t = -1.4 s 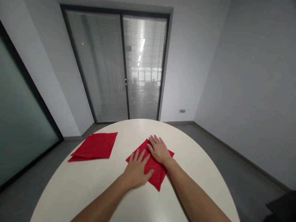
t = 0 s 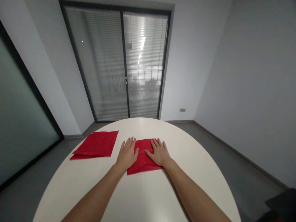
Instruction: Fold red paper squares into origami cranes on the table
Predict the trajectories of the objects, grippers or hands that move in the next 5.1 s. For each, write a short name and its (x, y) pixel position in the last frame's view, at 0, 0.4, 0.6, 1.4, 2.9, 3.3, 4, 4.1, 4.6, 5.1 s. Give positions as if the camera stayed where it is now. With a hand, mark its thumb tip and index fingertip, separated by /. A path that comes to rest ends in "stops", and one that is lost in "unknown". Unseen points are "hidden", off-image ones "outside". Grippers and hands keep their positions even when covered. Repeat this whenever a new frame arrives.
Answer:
red paper square: (144, 155) (145, 153) (145, 153) (146, 152) (144, 149) (144, 147) (146, 148) (145, 147) (145, 149) (146, 152)
left hand: (138, 149)/(135, 140) (142, 156)/(142, 146) (140, 154)/(139, 145) (140, 154)/(142, 149) (137, 163)/(139, 155) (137, 156)/(136, 154) (132, 149)/(131, 149) (132, 148)/(131, 147) (131, 148)/(129, 139) (140, 157)/(142, 146)
right hand: (146, 150)/(152, 140) (143, 152)/(147, 142) (144, 153)/(148, 142) (150, 164)/(148, 149) (157, 156)/(154, 152) (158, 150)/(157, 154) (160, 146)/(162, 152) (160, 145)/(161, 150) (159, 144)/(157, 145) (158, 145)/(157, 140)

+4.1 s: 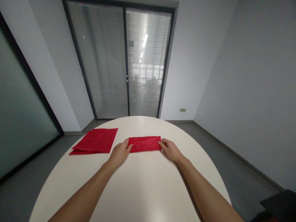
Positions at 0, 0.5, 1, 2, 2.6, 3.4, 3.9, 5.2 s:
red paper square: (144, 144) (144, 145) (145, 149) (145, 151) (145, 149) (144, 145) stops
left hand: (131, 144)/(130, 143) (130, 144)/(128, 135) (139, 153)/(141, 143) (139, 153)/(139, 143) (142, 154)/(141, 146) (139, 151)/(141, 147) (145, 156)/(142, 150) (137, 147)/(134, 138)
right hand: (159, 142)/(159, 147) (158, 141)/(156, 142) (157, 142)/(156, 137) (149, 151)/(152, 142) (149, 151)/(153, 141) (145, 159)/(145, 149) (149, 153)/(147, 155) (150, 148)/(150, 138)

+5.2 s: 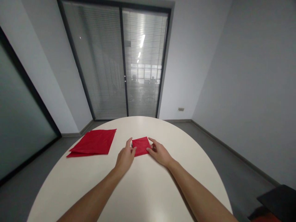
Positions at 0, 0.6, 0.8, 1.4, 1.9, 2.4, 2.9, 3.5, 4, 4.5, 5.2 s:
red paper square: (141, 146) (142, 147) (141, 147) (142, 149) (143, 150) (143, 150) (144, 151) (144, 152) (143, 151) (142, 150) (145, 147)
left hand: (135, 148)/(132, 139) (140, 154)/(141, 147) (141, 156)/(141, 147) (140, 154)/(142, 153) (137, 152)/(138, 152) (136, 151)/(138, 151) (136, 151)/(137, 142) (135, 152)/(140, 151) (140, 152)/(140, 154) (140, 154)/(141, 150) (138, 148)/(141, 148)
right hand: (148, 149)/(148, 139) (148, 149)/(146, 142) (142, 156)/(141, 146) (146, 154)/(144, 145) (147, 156)/(145, 147) (148, 152)/(145, 147) (150, 152)/(146, 143) (152, 152)/(145, 149) (151, 154)/(146, 153) (142, 159)/(141, 148) (149, 150)/(150, 148)

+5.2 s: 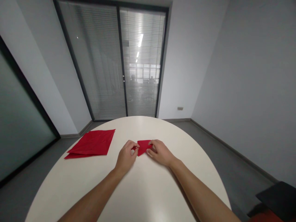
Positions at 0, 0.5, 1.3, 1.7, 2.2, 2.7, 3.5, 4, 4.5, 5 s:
left hand: (137, 148)/(139, 148) (131, 141)/(131, 140) (132, 151)/(137, 150) (139, 157)/(141, 148) (137, 153)/(136, 144) (137, 152)/(139, 147) (141, 157)/(142, 156) (140, 154)/(143, 155) (139, 153)/(141, 152) (139, 153)/(143, 151)
right hand: (148, 150)/(148, 147) (152, 142)/(151, 142) (149, 159)/(147, 159) (141, 157)/(138, 147) (143, 156)/(144, 146) (145, 166)/(145, 147) (149, 165)/(147, 150) (152, 151)/(152, 153) (152, 147)/(150, 143) (142, 155)/(140, 146)

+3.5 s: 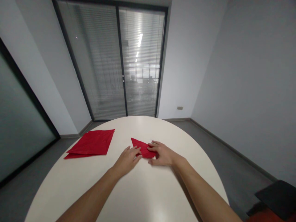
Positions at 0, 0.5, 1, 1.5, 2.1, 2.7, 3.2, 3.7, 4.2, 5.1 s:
left hand: (141, 156)/(142, 155) (140, 153)/(142, 154) (138, 152)/(141, 151) (138, 153)/(143, 150) (136, 152)/(140, 149) (137, 152)/(138, 148) (137, 152)/(138, 147) (135, 156)/(142, 150) (140, 154)/(144, 155) (143, 157)/(143, 151)
right hand: (149, 164)/(147, 149) (152, 150)/(152, 152) (152, 146)/(150, 142) (142, 155)/(140, 145) (144, 154)/(146, 144) (137, 165)/(138, 148) (147, 156)/(153, 144) (145, 156)/(139, 150) (146, 156)/(142, 153) (149, 151)/(151, 141)

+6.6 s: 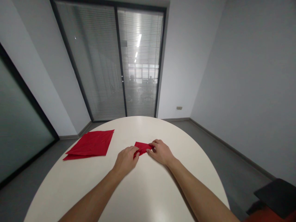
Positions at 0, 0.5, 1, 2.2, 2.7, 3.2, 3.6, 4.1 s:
red paper square: (142, 148) (142, 147) (142, 147) (141, 148) (139, 149) (135, 152) (139, 152) (140, 150)
left hand: (137, 153)/(139, 151) (137, 153)/(140, 152) (136, 152)/(139, 153) (134, 149)/(137, 146) (132, 145)/(133, 142) (128, 146)/(129, 142) (129, 149)/(132, 147) (136, 151)/(139, 145)
right hand: (148, 149)/(149, 146) (146, 149)/(149, 147) (147, 149)/(147, 147) (148, 149)/(145, 142) (149, 148)/(145, 139) (145, 153)/(138, 147) (147, 151)/(139, 146) (144, 158)/(139, 152)

